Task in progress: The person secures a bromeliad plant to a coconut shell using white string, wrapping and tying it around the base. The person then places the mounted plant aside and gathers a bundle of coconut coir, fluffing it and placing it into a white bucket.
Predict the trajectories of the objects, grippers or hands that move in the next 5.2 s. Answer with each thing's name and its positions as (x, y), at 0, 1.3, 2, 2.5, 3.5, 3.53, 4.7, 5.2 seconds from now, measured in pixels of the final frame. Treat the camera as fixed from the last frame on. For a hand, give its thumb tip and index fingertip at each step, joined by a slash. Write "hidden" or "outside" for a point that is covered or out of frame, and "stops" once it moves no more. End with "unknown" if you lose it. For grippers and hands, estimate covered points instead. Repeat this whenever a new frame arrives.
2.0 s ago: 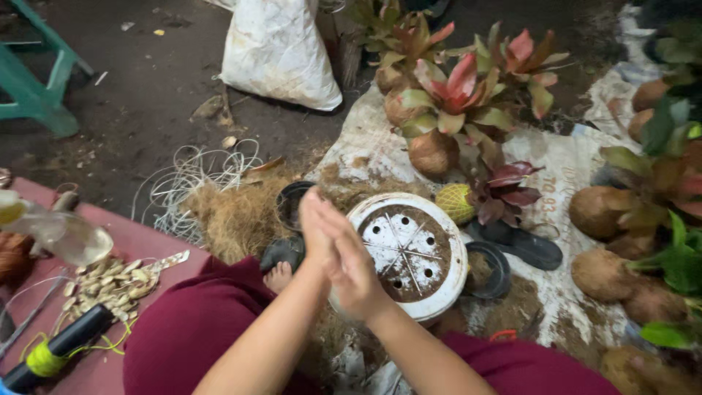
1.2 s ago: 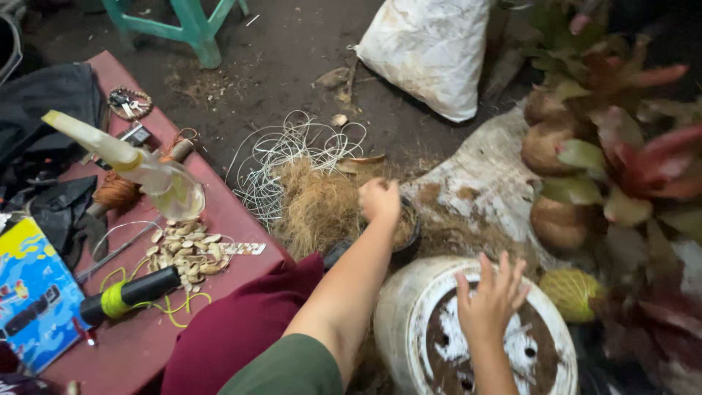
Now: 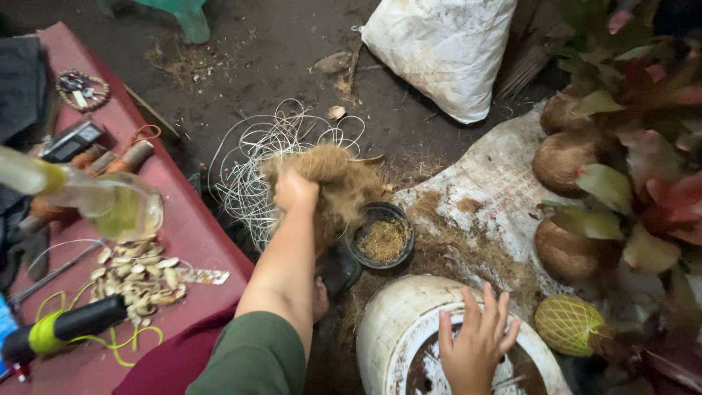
bundle of brown coconut coir: (329, 189) outside outside outside outside outside outside outside
left hand: (311, 185)/(294, 165) outside/(491, 368) outside/(469, 363) outside outside outside outside outside
right hand: (443, 312)/(467, 291) outside outside outside outside outside outside outside

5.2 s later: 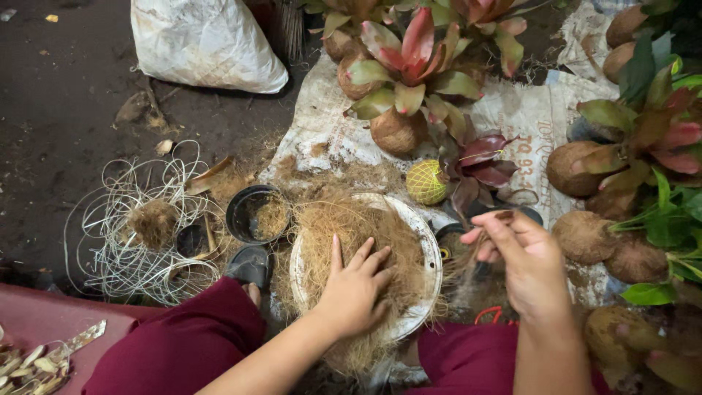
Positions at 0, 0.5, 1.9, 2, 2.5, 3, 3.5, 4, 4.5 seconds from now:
bundle of brown coconut coir: (355, 269) (354, 278) (362, 271) (368, 254) (375, 257) (382, 251) (390, 249) (357, 267) (360, 267)
left hand: (384, 304)/(391, 268) (375, 256)/(380, 255) (359, 261)/(336, 233) (347, 234)/(342, 224) (348, 248)/(358, 239) (313, 221)/(319, 219) (343, 247)/(345, 243) (308, 231)/(310, 231) (346, 253)/(349, 240)
right hand: (494, 222)/(478, 222) (415, 236)/(399, 221) (370, 264)/(386, 223) (389, 257)/(402, 214) (405, 255)/(415, 212) (430, 243)/(435, 211) (438, 242)/(448, 208) (392, 257)/(408, 228) (387, 265)/(390, 234)

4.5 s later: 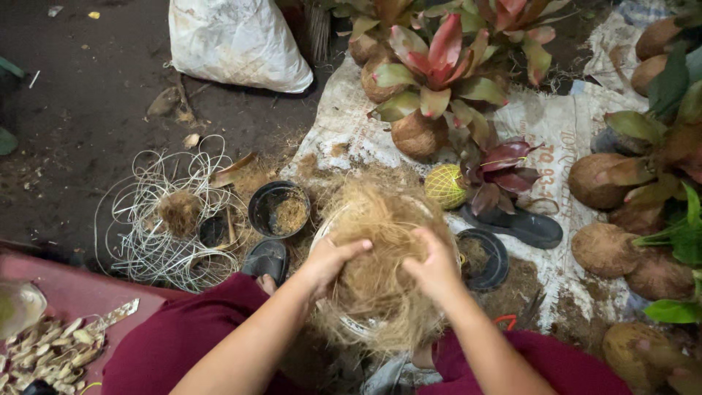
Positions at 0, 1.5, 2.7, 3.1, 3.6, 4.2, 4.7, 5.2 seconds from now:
bundle of brown coconut coir: (378, 261) (408, 253) (385, 253) (387, 253) (385, 251) (386, 256) (397, 252) (385, 256)
left hand: (367, 245)/(369, 234) (338, 215)/(370, 224) (358, 243)/(324, 219) (343, 262)/(327, 214) (337, 256)/(330, 225) (368, 247)/(356, 234) (347, 223)/(349, 217) (356, 234)/(362, 223)
right hand: (405, 260)/(409, 231) (472, 259)/(442, 241) (454, 258)/(452, 234) (389, 274)/(402, 247) (442, 252)/(444, 221) (435, 241)/(430, 231) (485, 242)/(479, 223) (397, 268)/(397, 249)

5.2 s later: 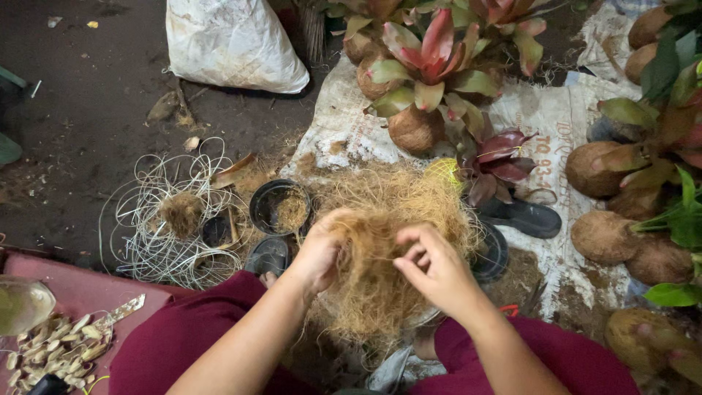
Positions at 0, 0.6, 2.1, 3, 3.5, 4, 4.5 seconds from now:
left hand: (355, 229)/(360, 218) (325, 205)/(336, 195) (351, 248)/(344, 245) (379, 300)/(380, 286) (372, 256)/(343, 225) (371, 253)/(378, 245) (351, 263)/(361, 243)
right hand: (396, 261)/(395, 242) (429, 229)/(424, 222) (409, 282)/(403, 259) (442, 216)/(442, 202) (415, 255)/(440, 242) (427, 285)/(413, 275) (414, 330)/(412, 302)

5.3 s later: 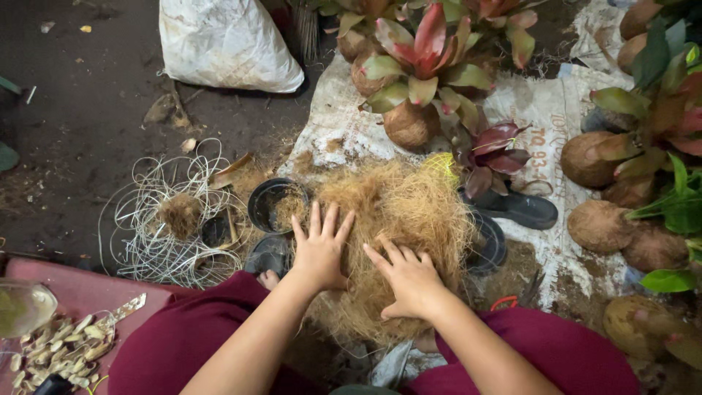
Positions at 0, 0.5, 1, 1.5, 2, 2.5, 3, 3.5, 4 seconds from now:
left hand: (347, 289)/(349, 213) (346, 235)/(317, 203) (341, 226)/(336, 194) (367, 262)/(363, 226) (359, 271)/(357, 253) (349, 288)/(349, 251) (369, 255)/(355, 245) (378, 276)/(377, 257) (362, 278)/(360, 254)
right hand: (386, 316)/(365, 245) (397, 243)/(404, 210) (425, 213)/(424, 202) (418, 225)/(414, 213) (413, 263)/(420, 234) (390, 325)/(386, 296) (405, 280)/(400, 251) (418, 265)/(419, 243) (413, 272)/(413, 264)

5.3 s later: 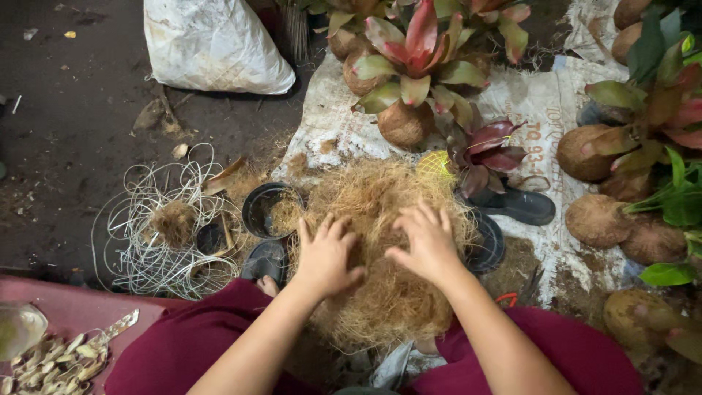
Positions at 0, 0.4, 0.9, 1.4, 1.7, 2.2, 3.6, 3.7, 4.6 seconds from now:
bundle of brown coconut coir: (382, 250) (383, 247) (381, 245) (379, 236) (355, 238) (360, 239) (390, 231) (385, 233) (384, 229)
left hand: (362, 274)/(353, 229) (340, 257)/(324, 211) (343, 253)/(332, 228) (370, 246)/(364, 207) (331, 234)/(333, 213) (338, 239)/(336, 219) (341, 228)/(349, 222) (363, 246)/(361, 225) (375, 248)/(374, 223)
right hand: (387, 259)/(397, 221) (403, 251)/(402, 233) (404, 278)/(384, 246) (395, 250)/(390, 203) (408, 214)/(414, 182) (411, 211)/(418, 197) (433, 227)/(434, 207) (402, 248)/(408, 214) (400, 249)/(398, 223)

